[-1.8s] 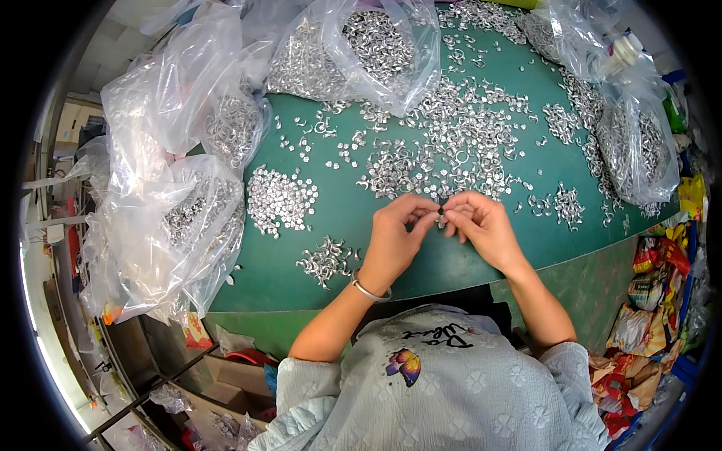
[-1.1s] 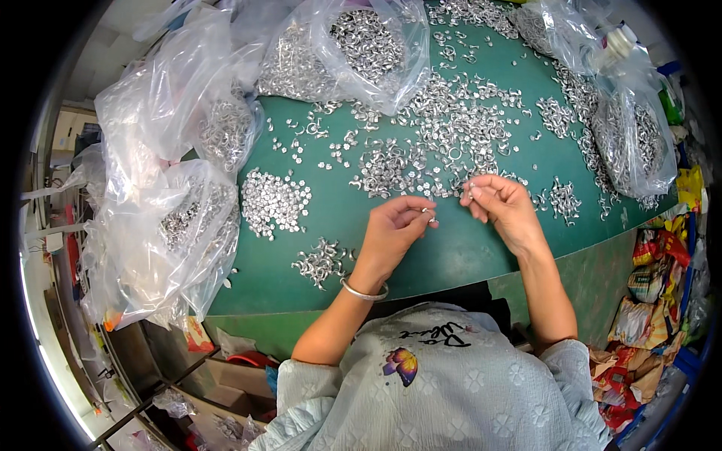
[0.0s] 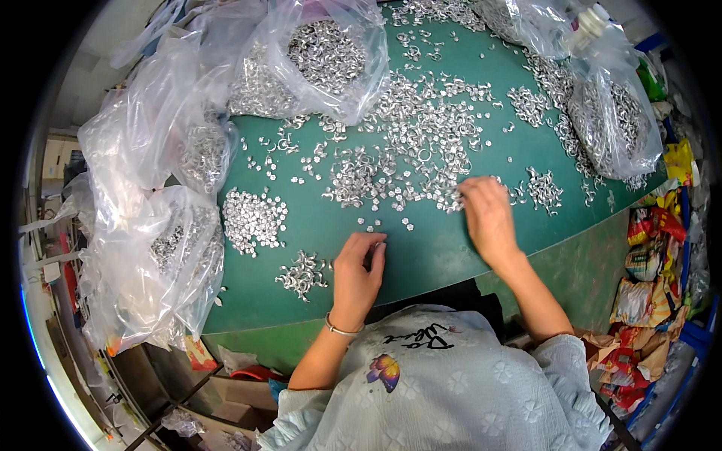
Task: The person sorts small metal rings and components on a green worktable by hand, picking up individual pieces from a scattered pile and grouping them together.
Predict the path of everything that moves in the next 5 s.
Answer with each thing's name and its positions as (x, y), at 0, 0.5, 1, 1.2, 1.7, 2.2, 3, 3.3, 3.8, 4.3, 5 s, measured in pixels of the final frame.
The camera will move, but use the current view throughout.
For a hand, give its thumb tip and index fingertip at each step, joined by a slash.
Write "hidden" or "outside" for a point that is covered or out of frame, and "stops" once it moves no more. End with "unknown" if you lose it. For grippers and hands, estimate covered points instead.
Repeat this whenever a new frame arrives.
small silver ring component: hidden hidden hidden hidden hidden hidden (456, 202) (461, 199) (464, 198) (443, 217) (442, 210)
left hand: (381, 246)/(383, 237) (394, 250)/(398, 238) (408, 221)/(407, 212) (414, 216)/(412, 205) (403, 209)/(404, 200) (428, 215)/(431, 203) (438, 221)/(443, 194) (452, 221)/(454, 204) (458, 253)/(462, 236) (340, 274)/(334, 262) (406, 255)/(407, 240)
right hand: (466, 200)/(461, 187) (477, 193)/(479, 178) (464, 201)/(465, 196) (456, 197)/(457, 190) (454, 201)/(456, 189) (473, 208)/(475, 197) (465, 208)/(463, 199) (469, 206)/(467, 197) (469, 205)/(468, 197) (448, 221)/(448, 214) (444, 217)/(445, 211)

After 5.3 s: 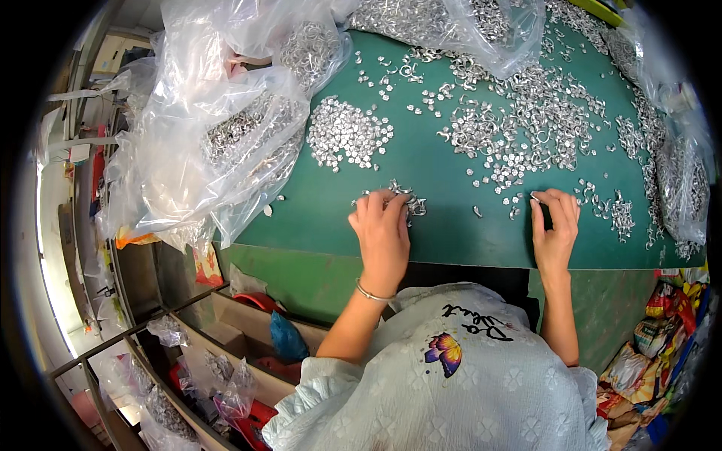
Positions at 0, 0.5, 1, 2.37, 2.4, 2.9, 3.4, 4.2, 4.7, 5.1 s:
small silver ring component: (532, 197) (481, 214) (433, 210) (447, 208) (448, 207) (448, 228) (587, 211) hidden hidden hidden
open silver ring: hidden hidden (412, 239) (421, 235) (422, 234) (435, 232) hidden hidden hidden hidden
left hand: (407, 210)/(410, 199) (398, 206)/(397, 199) (415, 245)/(415, 228) (423, 245)/(420, 223) (423, 245)/(421, 222) (430, 247)/(431, 221) (524, 235)/(535, 201) (519, 180)/(529, 161) (563, 199)/(577, 187) (570, 192)/(578, 186)
right hand: (534, 202)/(537, 195) (485, 220)/(489, 211) (440, 211)/(440, 202) (459, 219)/(450, 203) (458, 219)/(449, 203) (449, 235)/(448, 224) (585, 216)/(589, 208) (582, 204)/(590, 197) (588, 205)/(596, 197) (602, 192)/(609, 186)

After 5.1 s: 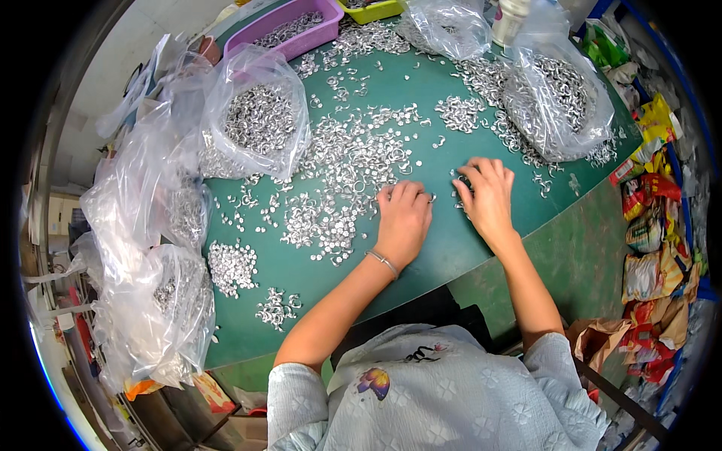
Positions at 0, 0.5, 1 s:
left hand: (426, 208)/(428, 199) (454, 210)/(457, 199) (189, 232)/(180, 220)
right hand: (460, 184)/(464, 174) (472, 197)/(470, 185) (467, 196)/(466, 190)

